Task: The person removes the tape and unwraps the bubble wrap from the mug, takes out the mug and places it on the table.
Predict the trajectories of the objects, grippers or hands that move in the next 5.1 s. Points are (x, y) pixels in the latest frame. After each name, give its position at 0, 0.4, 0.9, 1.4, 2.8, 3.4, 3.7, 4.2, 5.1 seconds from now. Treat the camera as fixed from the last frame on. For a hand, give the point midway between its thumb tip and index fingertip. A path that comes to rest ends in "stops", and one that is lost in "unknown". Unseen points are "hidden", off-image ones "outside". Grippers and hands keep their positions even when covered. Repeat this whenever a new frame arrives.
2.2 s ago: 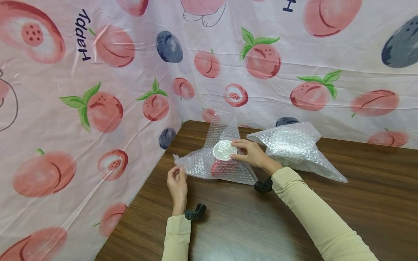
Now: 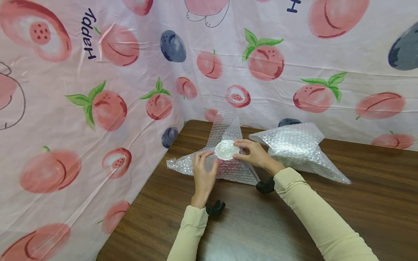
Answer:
right hand: (226, 150) (226, 150) (226, 150) (225, 149) (228, 146) (232, 143) (233, 141) (238, 138) (248, 135)

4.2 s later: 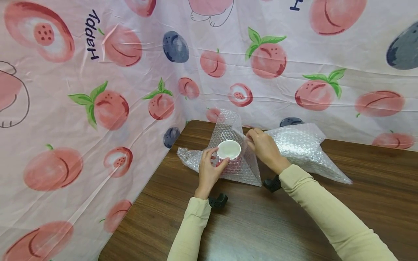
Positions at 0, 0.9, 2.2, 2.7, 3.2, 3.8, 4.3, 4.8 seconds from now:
right hand: (239, 138) (250, 134) (249, 135) (249, 138) (248, 142) (238, 148) (229, 146) (229, 143)

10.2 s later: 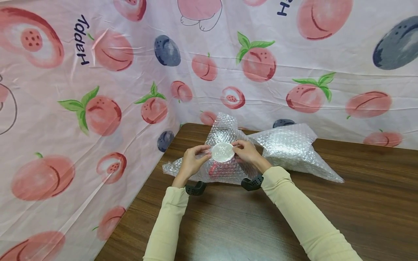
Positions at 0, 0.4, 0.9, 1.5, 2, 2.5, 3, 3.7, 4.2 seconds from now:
bubble wrap sheet: (221, 161) (221, 161) (221, 162) (219, 165) (218, 171) (218, 175) stops
left hand: (204, 151) (203, 153) (200, 158) (200, 173) (200, 188) (204, 198) (204, 206) (203, 214) (204, 202)

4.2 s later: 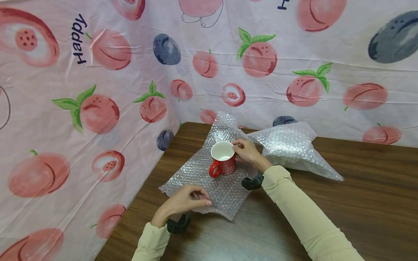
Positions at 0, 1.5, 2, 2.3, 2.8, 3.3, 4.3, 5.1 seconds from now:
left hand: (203, 201) (207, 154) (212, 151) stops
right hand: (224, 145) (225, 145) (224, 145) (224, 145) (227, 147) (231, 167) (232, 177) unknown

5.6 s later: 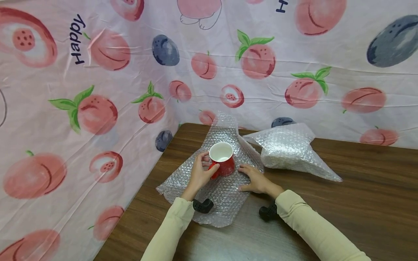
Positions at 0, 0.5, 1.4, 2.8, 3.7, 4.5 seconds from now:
left hand: (207, 158) (207, 165) (209, 168) stops

